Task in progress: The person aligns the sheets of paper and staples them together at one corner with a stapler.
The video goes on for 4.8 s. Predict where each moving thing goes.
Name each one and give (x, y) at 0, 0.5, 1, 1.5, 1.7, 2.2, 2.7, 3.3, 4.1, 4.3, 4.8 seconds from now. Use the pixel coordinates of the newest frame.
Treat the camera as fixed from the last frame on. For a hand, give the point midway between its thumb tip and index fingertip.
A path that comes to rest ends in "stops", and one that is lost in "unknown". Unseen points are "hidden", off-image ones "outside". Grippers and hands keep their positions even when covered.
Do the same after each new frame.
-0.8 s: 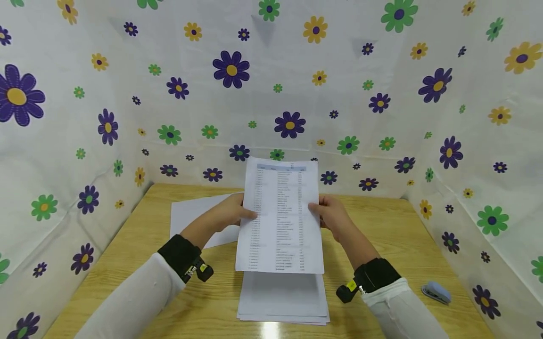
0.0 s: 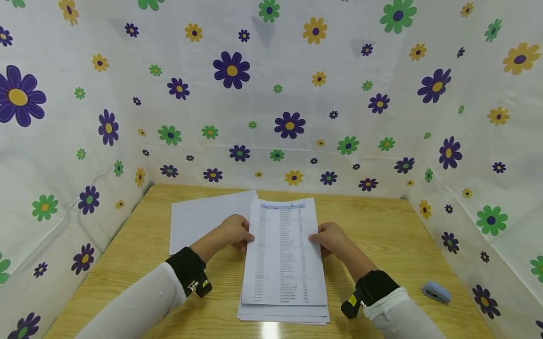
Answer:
printed paper sheet: (284, 250) (284, 258) (284, 258) (282, 259) (281, 260) (269, 264) stops
blank white paper sheet: (212, 218) (212, 218) (212, 218) (212, 218) (212, 218) (212, 218) (206, 223) (209, 220) (192, 200) (200, 203) (215, 208)
left hand: (246, 232) (244, 239) (245, 235) (243, 234) (236, 228) (197, 215) (176, 221) (169, 222) (146, 219) (152, 221) (170, 222)
right hand: (300, 233) (302, 240) (305, 234) (302, 234) (298, 227) (270, 202) (251, 206) (250, 211) (248, 209) (250, 204) (255, 196)

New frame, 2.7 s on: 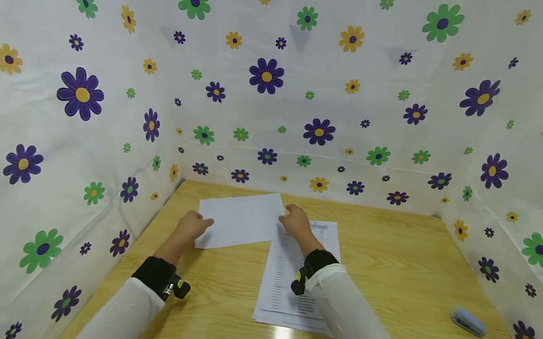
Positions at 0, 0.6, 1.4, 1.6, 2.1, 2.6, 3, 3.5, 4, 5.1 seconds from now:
blank white paper sheet: (241, 219) (242, 218) (223, 198) (230, 202) (247, 208) (272, 208) (295, 192) (293, 197) (301, 223) (309, 258)
left hand: (203, 216) (196, 217) (177, 212) (182, 215) (198, 217) (221, 212) (257, 204) (268, 201) (271, 212) (273, 236)
right hand: (274, 209) (273, 213) (272, 211) (274, 206) (279, 199) (298, 203) (318, 200) (324, 204) (324, 204) (325, 241)

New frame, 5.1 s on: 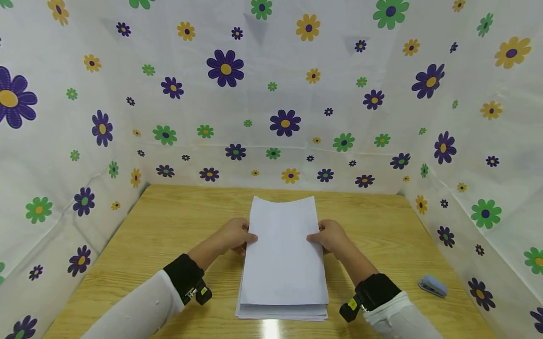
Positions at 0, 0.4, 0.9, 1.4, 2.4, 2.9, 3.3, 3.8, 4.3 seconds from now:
stack of white paper: (283, 313) (283, 313) (283, 313) (283, 313) (279, 261) (279, 260) (284, 259) (280, 261) (276, 254)

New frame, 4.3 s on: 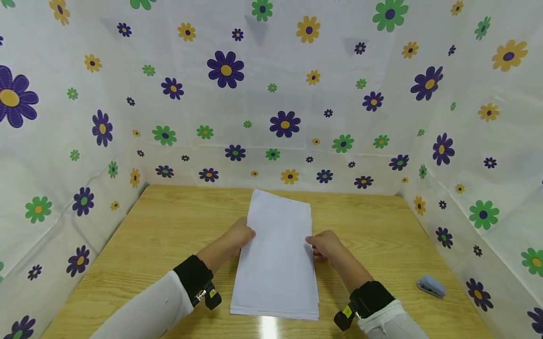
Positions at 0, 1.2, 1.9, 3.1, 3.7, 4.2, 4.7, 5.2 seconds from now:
stack of white paper: (277, 254) (282, 192) (286, 189) (285, 187) (284, 193) (279, 227) (281, 248) (279, 251)
left hand: (246, 223) (244, 183) (246, 190) (247, 197) (244, 206) (241, 234) (241, 227) (264, 197)
right hand: (297, 238) (302, 191) (303, 197) (301, 202) (300, 210) (298, 232) (299, 247) (299, 249)

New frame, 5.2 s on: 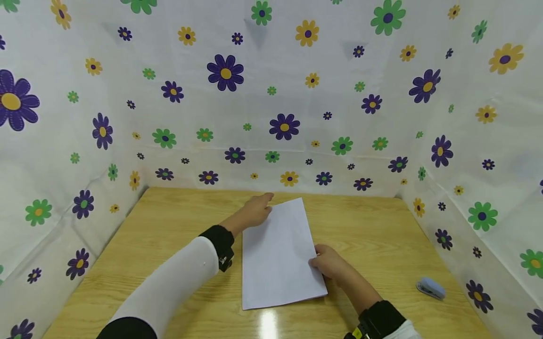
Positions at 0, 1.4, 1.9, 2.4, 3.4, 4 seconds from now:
stack of white paper: (279, 253) (279, 260) (281, 264) (281, 268) (281, 275) (279, 277)
left hand: (264, 199) (267, 206) (268, 208) (270, 212) (272, 215) (272, 219)
right hand: (299, 251) (378, 248) unknown

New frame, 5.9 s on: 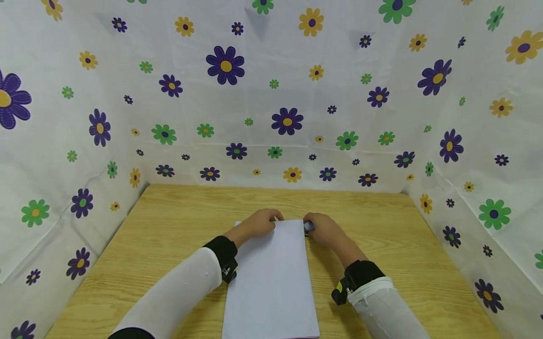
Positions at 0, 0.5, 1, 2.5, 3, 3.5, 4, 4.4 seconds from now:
left hand: (269, 219) (270, 220) (271, 220) (239, 228) (240, 242) stops
right hand: (296, 222) (296, 222) (296, 224) (289, 224) (289, 224) (290, 224) (282, 214) (274, 216)

